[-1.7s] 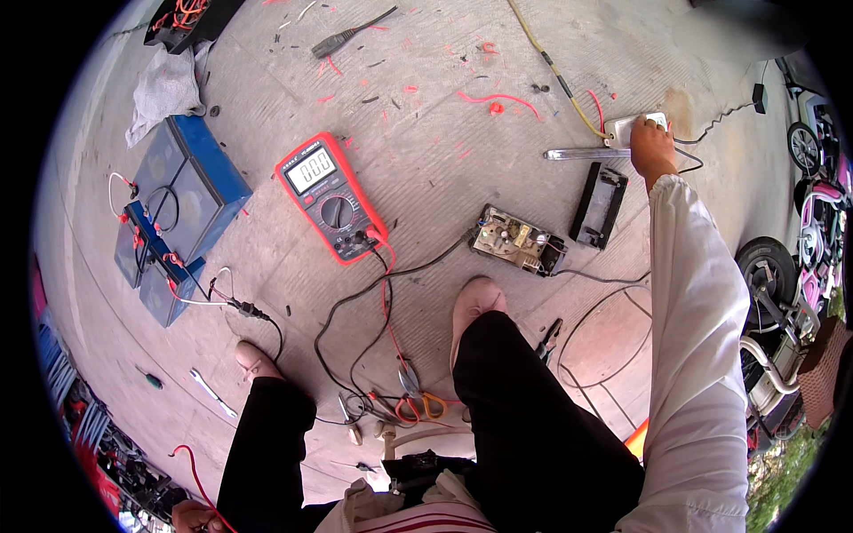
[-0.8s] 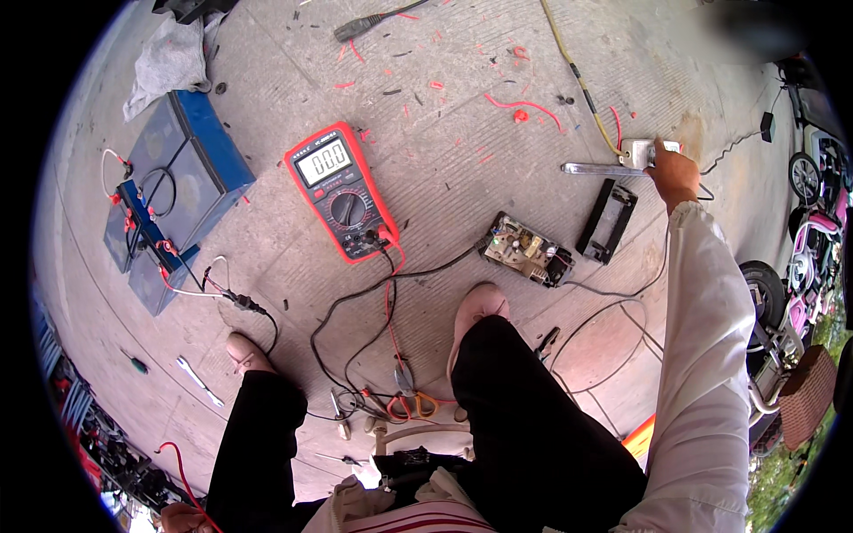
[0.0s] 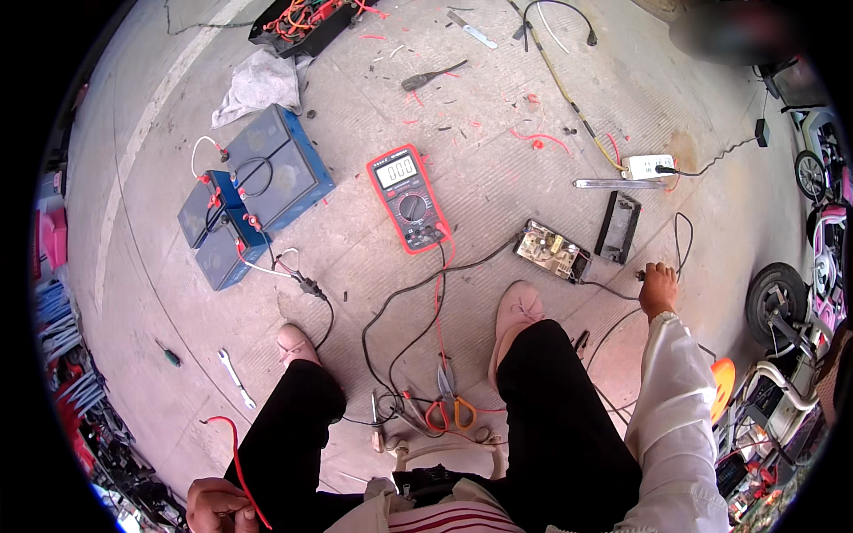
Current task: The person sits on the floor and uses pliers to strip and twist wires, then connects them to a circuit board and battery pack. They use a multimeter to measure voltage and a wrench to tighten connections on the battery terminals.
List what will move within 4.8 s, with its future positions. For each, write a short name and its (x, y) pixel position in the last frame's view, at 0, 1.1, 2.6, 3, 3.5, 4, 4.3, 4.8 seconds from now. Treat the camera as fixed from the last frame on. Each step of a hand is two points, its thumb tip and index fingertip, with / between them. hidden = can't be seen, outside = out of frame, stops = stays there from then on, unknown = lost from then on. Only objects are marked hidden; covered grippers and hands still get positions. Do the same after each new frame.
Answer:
short red wire: (239, 466) outside outside outside outside outside outside outside
left hand: (234, 499)/(238, 487) outside outside outside outside outside outside/(276, 530) outside/(286, 530)
right hand: (650, 279)/(651, 272) outside outside outside outside outside outside outside

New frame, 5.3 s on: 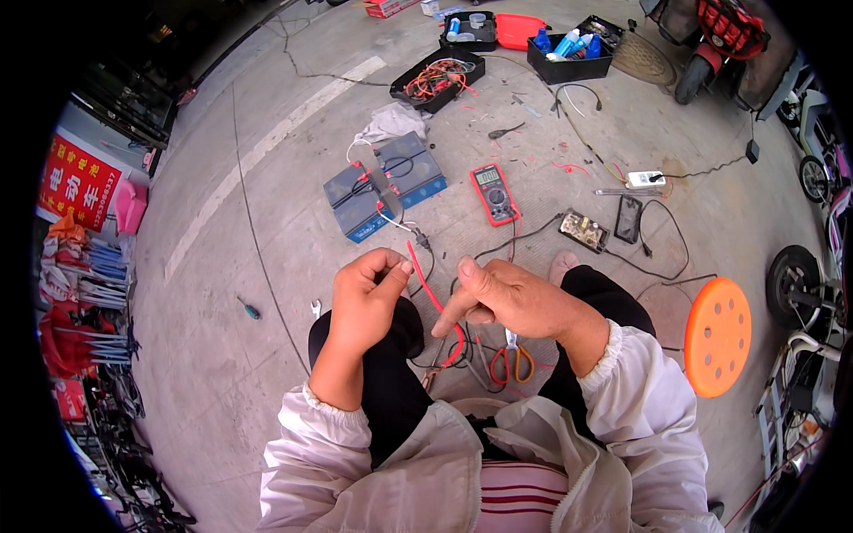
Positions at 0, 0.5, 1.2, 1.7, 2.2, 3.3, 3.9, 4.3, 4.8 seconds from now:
short red wire: (436, 301) (436, 275) (377, 240) (377, 247) (393, 251) (464, 260) (428, 265) (407, 287) (399, 301)
left hand: (411, 267)/(408, 274) (417, 280)/(416, 285) (349, 259)/(357, 265) (342, 259)/(351, 267) (351, 254)/(354, 265) (450, 275)/(445, 275) (403, 286)/(404, 260) (368, 299)/(372, 274) (352, 325)/(356, 299)
right hand: (461, 269)/(440, 316) (454, 261)/(454, 310) (599, 170)/(574, 180) (603, 151)/(587, 153) (652, 315)/(646, 311) (578, 300)/(579, 294) (522, 259)/(524, 259) (530, 360)/(535, 357) (508, 367)/(529, 367)

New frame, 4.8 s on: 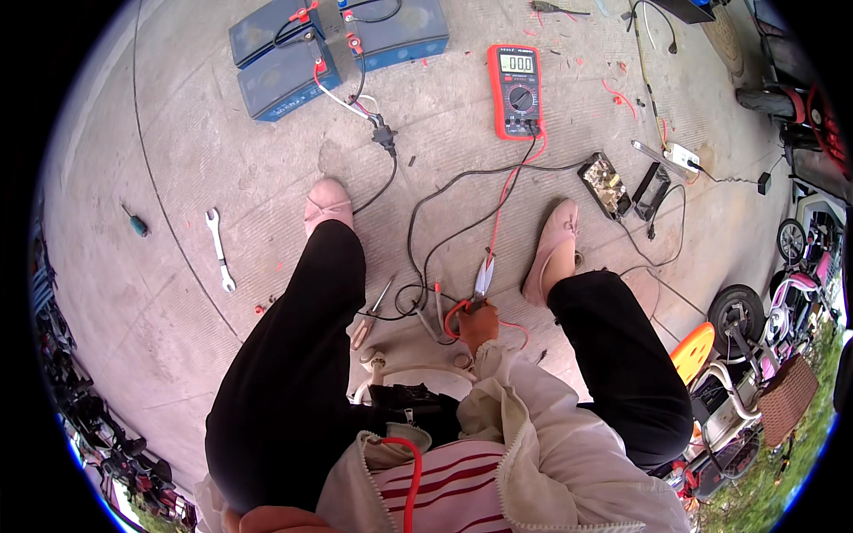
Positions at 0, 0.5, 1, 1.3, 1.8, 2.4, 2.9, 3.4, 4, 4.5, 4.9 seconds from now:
short red wire: (417, 473) (401, 496) (380, 504) (372, 509) (379, 501) (386, 492) (371, 512) (352, 517) (325, 447) (315, 434) (305, 435)
red and yellow handled scissors: (476, 300) (488, 314) (522, 265) (575, 258) (614, 260) (596, 251) stops
pair of multimeter test probes: (432, 313) (432, 313) (432, 313) (432, 313) (432, 313) (433, 304) (465, 305) (429, 70) outside outside (369, 4)
right hand: (462, 309)/(485, 311) (478, 324)/(506, 324) (526, 279)/(534, 282) (583, 271)/(560, 271) (631, 268)/(619, 262) (428, 321)/(447, 311) (471, 323)/(476, 306) (458, 109)/(438, 77) outside outside outside/(370, 8)

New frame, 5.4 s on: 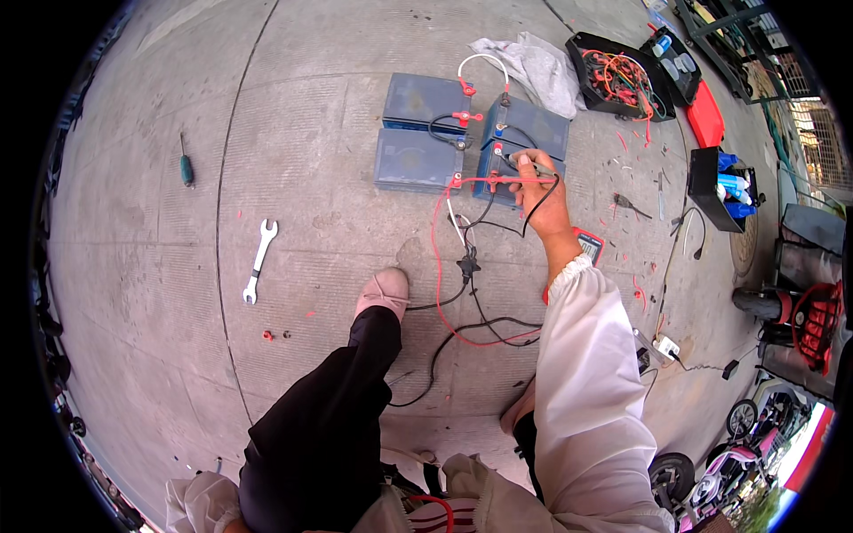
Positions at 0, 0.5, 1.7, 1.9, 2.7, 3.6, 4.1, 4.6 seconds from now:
short red wire: (448, 509) (444, 508) hidden hidden hidden (459, 518) (444, 522) (429, 527)
pair of multimeter test probes: (526, 172) (520, 162) (519, 150) (520, 150) hidden (518, 147) (529, 153) (487, 167)
right hand: (523, 156)/(515, 160) (520, 153)/(514, 154) (499, 151)/(504, 143) (500, 150)/(506, 143) unknown

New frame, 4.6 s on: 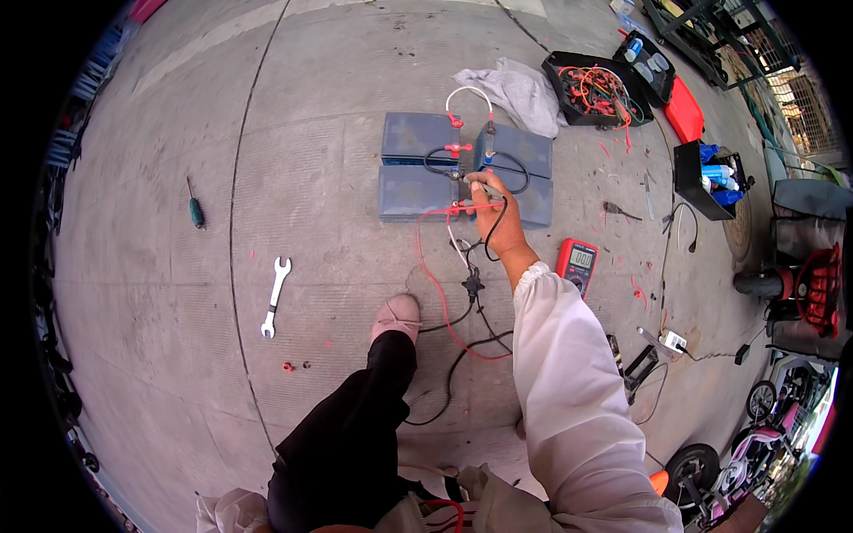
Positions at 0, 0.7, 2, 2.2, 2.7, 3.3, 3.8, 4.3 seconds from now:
short red wire: (458, 510) (452, 507) (444, 506) (449, 507) (455, 512) (454, 512) (464, 532) outside
pair of multimeter test probes: (480, 195) (473, 195) (468, 183) (465, 176) (458, 175) (457, 172) (471, 246) (454, 459)
right hand: (475, 188)/(470, 183) (469, 186)/(465, 180) (462, 177)/(461, 173) (458, 174)/(459, 169) (455, 174)/(457, 169) (454, 174)/(455, 169) (469, 247)/(467, 231) (459, 460)/(460, 451)

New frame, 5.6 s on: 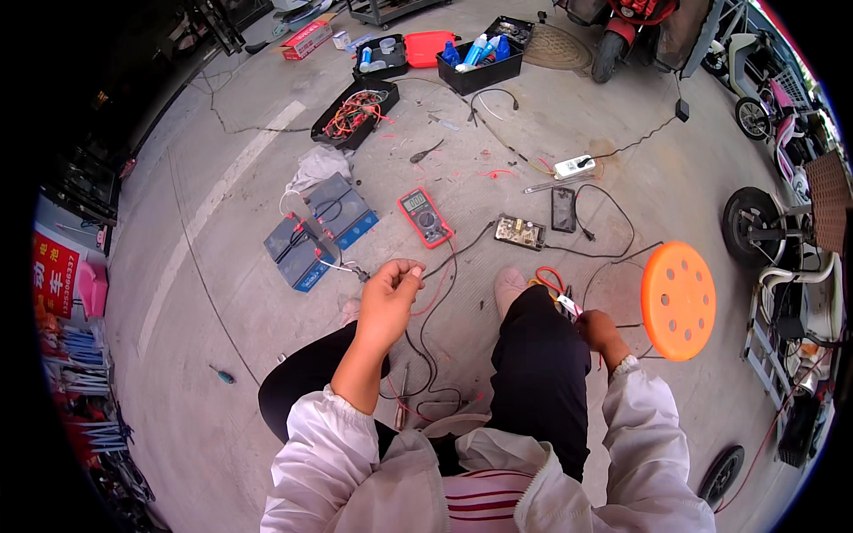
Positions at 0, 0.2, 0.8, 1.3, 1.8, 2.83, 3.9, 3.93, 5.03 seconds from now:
open charger with circuit board: (520, 232) (520, 232) (520, 232) (520, 232) (520, 232) (509, 250) stops
black charger output cable: (469, 245) (469, 245) (469, 245) (469, 245) (469, 245) (461, 256) (460, 269) (460, 269) (481, 251)
left hand: (419, 272)/(423, 271) (438, 272)/(440, 273) (431, 238)/(410, 235) (436, 234)/(397, 213) (463, 239)/(456, 219) (466, 257)/(469, 259) (416, 322)/(419, 321) (413, 324)/(415, 323) (487, 246)/(483, 235)
right hand: (578, 329)/(579, 330) (567, 363)/(568, 363) (550, 254)/(552, 250) (550, 259)/(554, 252) (539, 255)/(553, 219) (535, 266)/(537, 231) (562, 335)/(574, 333) (559, 337)/(572, 335) (519, 233)/(517, 223)

